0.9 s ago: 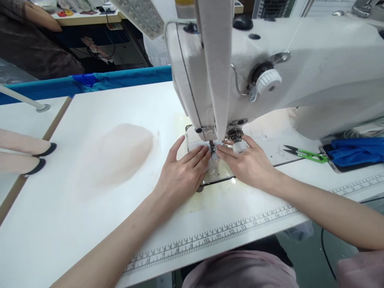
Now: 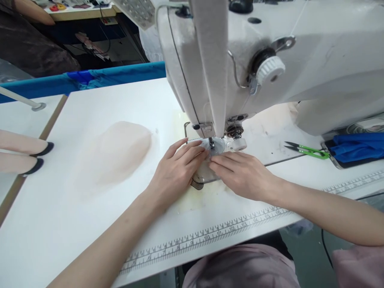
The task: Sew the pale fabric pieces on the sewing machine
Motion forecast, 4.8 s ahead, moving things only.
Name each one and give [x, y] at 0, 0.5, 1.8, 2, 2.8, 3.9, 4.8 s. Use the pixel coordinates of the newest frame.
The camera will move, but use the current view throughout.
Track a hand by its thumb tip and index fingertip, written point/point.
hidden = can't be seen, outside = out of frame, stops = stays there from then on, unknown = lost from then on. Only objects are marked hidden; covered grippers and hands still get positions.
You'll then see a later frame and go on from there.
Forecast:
left hand: [193, 161]/[212, 153] [201, 169]/[220, 157] [205, 168]/[215, 153] [206, 170]/[215, 156] [206, 170]/[216, 156] [205, 162]/[215, 147] [206, 162]/[210, 148]
right hand: [221, 168]/[214, 167] [222, 158]/[220, 151] [230, 159]/[218, 161] [231, 160]/[218, 162] [231, 160]/[219, 163] [229, 155]/[217, 153] [231, 152]/[221, 152]

